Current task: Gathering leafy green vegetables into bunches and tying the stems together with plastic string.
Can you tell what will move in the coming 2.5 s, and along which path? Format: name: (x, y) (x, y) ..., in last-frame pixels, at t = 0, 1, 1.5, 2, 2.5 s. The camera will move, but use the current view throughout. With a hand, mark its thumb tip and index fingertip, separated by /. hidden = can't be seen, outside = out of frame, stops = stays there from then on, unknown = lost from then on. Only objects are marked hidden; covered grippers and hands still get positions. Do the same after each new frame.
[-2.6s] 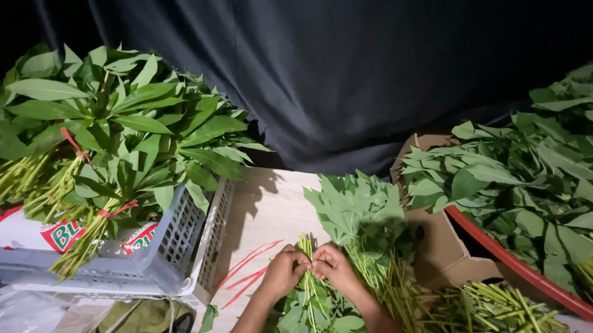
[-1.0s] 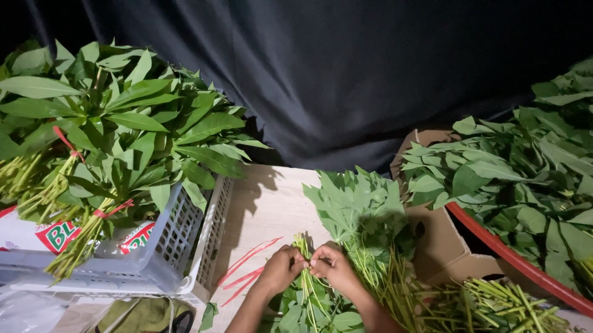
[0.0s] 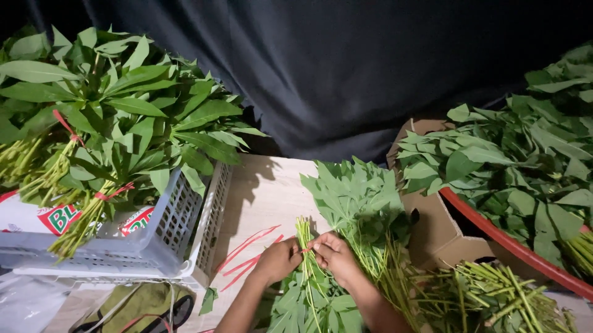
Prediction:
bunch of leafy green vegetables: (310, 288) (313, 283) (314, 291) (315, 291) (317, 265)
red plastic string: (307, 250) (311, 248) (313, 248) (313, 242) (293, 211)
left hand: (299, 254)/(298, 259) (300, 250)/(302, 258) (314, 252)/(309, 259) (312, 251)/(310, 253) (299, 211)/(293, 218)
right hand: (316, 247)/(315, 246) (320, 248)/(318, 248) (322, 244)/(320, 246) (321, 239)/(319, 239) (301, 250)/(309, 211)

